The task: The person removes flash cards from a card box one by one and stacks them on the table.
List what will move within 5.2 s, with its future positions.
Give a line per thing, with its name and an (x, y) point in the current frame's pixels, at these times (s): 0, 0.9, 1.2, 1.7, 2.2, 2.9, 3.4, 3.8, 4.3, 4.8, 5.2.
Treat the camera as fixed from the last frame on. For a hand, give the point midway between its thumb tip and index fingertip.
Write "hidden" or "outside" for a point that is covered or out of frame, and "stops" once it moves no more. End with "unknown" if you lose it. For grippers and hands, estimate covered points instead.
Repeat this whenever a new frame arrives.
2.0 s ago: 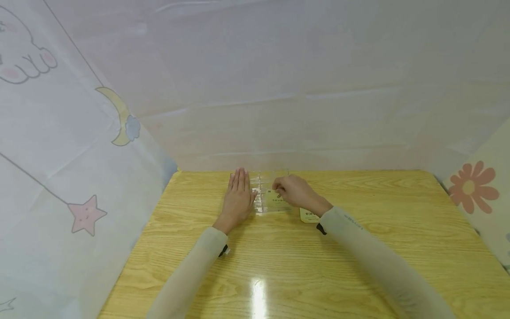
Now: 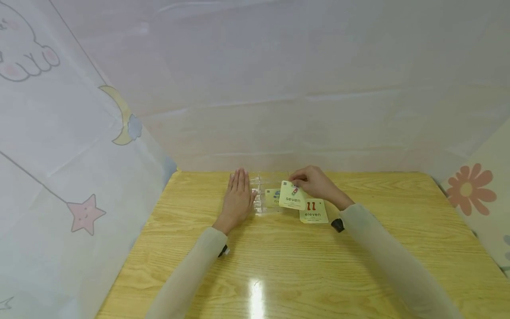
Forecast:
yellow flash card with purple 7: (292, 196) (308, 208) (311, 208) (316, 209) (316, 212) stops
right hand: (297, 182) (310, 192) (313, 193) (315, 195) (315, 196) (313, 196) (313, 194) (311, 191) (306, 190) (302, 188) (295, 191)

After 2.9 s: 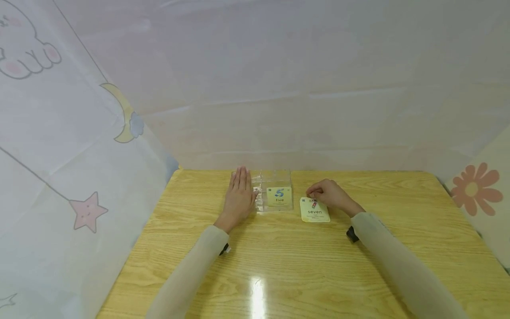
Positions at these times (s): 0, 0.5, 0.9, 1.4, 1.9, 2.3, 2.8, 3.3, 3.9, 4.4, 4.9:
right hand: (315, 195) (315, 193) (312, 190) (308, 189) (303, 187) (297, 189) (290, 194) (284, 197) stops

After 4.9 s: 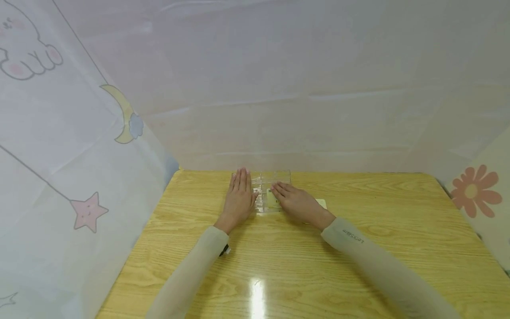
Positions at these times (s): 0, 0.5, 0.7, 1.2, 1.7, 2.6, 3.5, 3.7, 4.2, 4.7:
yellow flash card with blue 5: (276, 198) (277, 199) (277, 199) (278, 200) (279, 201) (284, 194) (292, 193) (296, 194) (304, 200) (310, 203)
right hand: (282, 195) (282, 196) (282, 196) (283, 198) (283, 199) (288, 188) (302, 183) (306, 184) (313, 188) (317, 191)

